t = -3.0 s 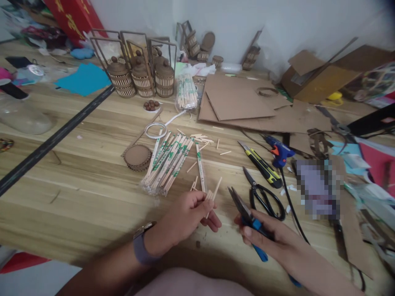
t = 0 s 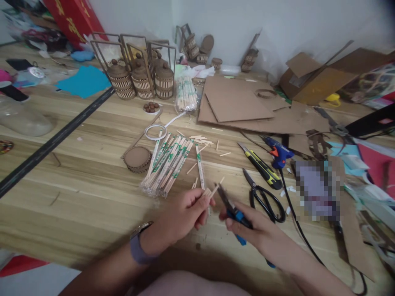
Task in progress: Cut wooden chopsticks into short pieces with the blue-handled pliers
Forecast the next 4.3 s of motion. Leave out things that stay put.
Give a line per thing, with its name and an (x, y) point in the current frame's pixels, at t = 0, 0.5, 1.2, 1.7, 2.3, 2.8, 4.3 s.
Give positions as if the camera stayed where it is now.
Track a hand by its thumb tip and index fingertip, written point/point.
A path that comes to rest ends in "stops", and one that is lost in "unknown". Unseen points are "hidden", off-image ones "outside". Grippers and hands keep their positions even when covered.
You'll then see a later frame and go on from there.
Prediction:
blue-handled pliers: (237, 216) (224, 202) (222, 214) (229, 206) (223, 208) (224, 208) (216, 165)
short wooden chopstick pieces: (211, 195) (211, 204) (209, 211) (210, 206) (207, 205) (206, 204) hidden
green-printed chopstick packet: (201, 170) (201, 170) (201, 170) (201, 170) (201, 170) (201, 170) (213, 173)
left hand: (213, 194)/(212, 211) (209, 206)/(211, 209) (226, 209)/(220, 222) (225, 204)/(222, 216) (218, 196)/(221, 206) (214, 200)/(219, 206) (195, 180)/(200, 182)
right hand: (222, 215)/(224, 218) (223, 204)/(220, 203) (217, 216)/(214, 218) (214, 219)/(212, 196) (211, 213)/(209, 190) (211, 214)/(209, 190) (213, 173)/(211, 176)

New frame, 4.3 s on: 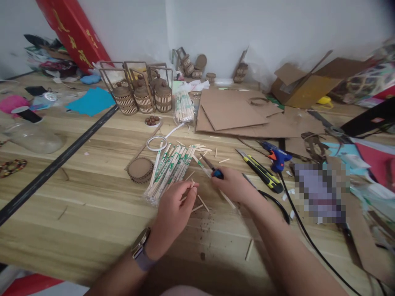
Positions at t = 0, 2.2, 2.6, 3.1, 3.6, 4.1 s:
blue-handled pliers: (215, 172) (246, 225) (244, 206) (245, 195) (260, 194) (269, 193)
green-printed chopstick packet: (213, 180) hidden (198, 156) (214, 164) (225, 177) (245, 197)
right hand: (213, 180)/(211, 183) (243, 225)/(240, 225) (233, 205)/(233, 208) (228, 189)/(227, 188) (244, 179)/(238, 175) (255, 176)/(252, 186)

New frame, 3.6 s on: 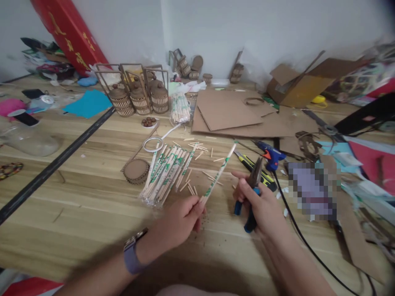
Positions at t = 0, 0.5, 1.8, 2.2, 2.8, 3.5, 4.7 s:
blue-handled pliers: (252, 192) (261, 192) (339, 215) (351, 192) (226, 215) (226, 206) (214, 227)
green-printed chopstick packet: (218, 177) (237, 196) (326, 190) (342, 177) hidden hidden hidden
bare wooden chopstick: hidden hidden (186, 196) (204, 221) (216, 205) (215, 189) (192, 176)
bare wooden chopstick: hidden hidden (188, 197) (203, 222) (215, 198) stops
left hand: (205, 200)/(203, 218) (215, 219)/(212, 235) (171, 173)/(171, 180) (190, 185)/(190, 194) (190, 185)/(194, 189) (215, 211)/(216, 228) (202, 203)/(203, 215)
right hand: (236, 179)/(232, 175) (247, 175)/(245, 185) (321, 213)/(331, 226) (327, 193)/(326, 203) (218, 218)/(218, 221) (209, 206)/(211, 206) (201, 236)/(198, 225)

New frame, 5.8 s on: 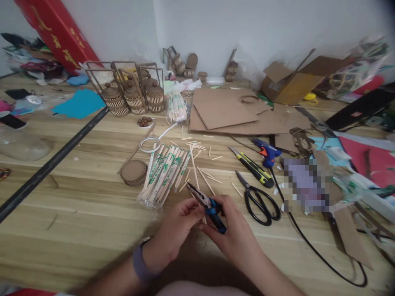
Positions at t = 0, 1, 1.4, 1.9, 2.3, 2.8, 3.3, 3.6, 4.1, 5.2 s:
blue-handled pliers: (211, 210) (236, 236) (233, 235) (233, 236) (232, 236) (232, 234) (231, 231) (230, 231) (230, 232) (215, 205)
bare wooden chopstick: (197, 181) (222, 208) (222, 210) (222, 211) (222, 211) (223, 208) (221, 206) (221, 206) (221, 206) (229, 198)
left hand: (212, 208)/(212, 210) (225, 232)/(224, 245) (226, 235)/(225, 253) (227, 235)/(226, 254) (225, 236)/(223, 251) (225, 233)/(228, 250) (221, 224)/(226, 245) (220, 224)/(224, 245) (219, 223)/(221, 242) (201, 213)/(205, 221)
right hand: (203, 223)/(206, 204) (247, 265)/(230, 254) (245, 264)/(228, 251) (243, 263)/(227, 254) (247, 267)/(228, 255) (245, 262)/(230, 255) (246, 260)/(218, 239) (243, 262)/(218, 240) (242, 260)/(226, 249) (222, 211)/(215, 207)

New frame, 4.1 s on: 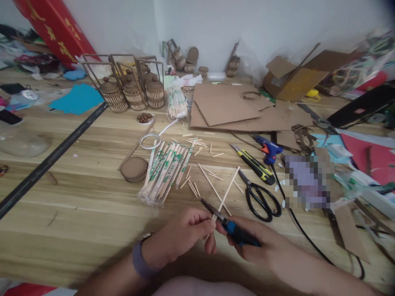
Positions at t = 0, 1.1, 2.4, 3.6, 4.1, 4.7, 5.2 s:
blue-handled pliers: (231, 228) (216, 202) (218, 210) (235, 225) (234, 228) (228, 226) (228, 226)
bare wooden chopstick: (223, 202) (230, 195) (223, 200) (203, 190) (218, 204) (220, 206) (220, 207)
left hand: (221, 220)/(222, 238) (203, 210)/(206, 217) (216, 210)/(215, 225) (203, 197)/(205, 210) (215, 213)/(218, 226) (217, 216)/(219, 231) (217, 215)/(218, 231)
right hand: (244, 255)/(228, 245) (223, 208)/(216, 203) (215, 215)/(205, 196) (225, 232)/(220, 229) (226, 238)/(222, 238) (219, 235)/(216, 236) (219, 238)/(217, 240)

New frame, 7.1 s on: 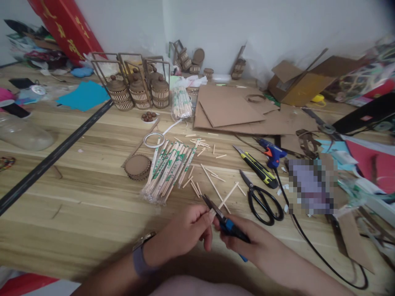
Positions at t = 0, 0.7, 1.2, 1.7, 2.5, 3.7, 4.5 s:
blue-handled pliers: (228, 225) (242, 216) (222, 203) (221, 203) (217, 212) (242, 217) (230, 226)
bare wooden chopstick: (221, 206) (207, 184) (211, 205) (210, 205) (207, 212) (206, 201) (215, 214)
left hand: (216, 212)/(217, 228) (204, 195)/(205, 209) (197, 210)/(201, 214) (201, 209)/(202, 217) (218, 213)/(214, 229) (212, 202)/(208, 215) (221, 222)/(218, 234)
right hand: (222, 237)/(213, 233) (232, 220)/(230, 221) (221, 205)/(220, 205) (222, 206)/(219, 207) (215, 218)/(205, 205) (229, 227)/(227, 219) (219, 233)/(210, 230)

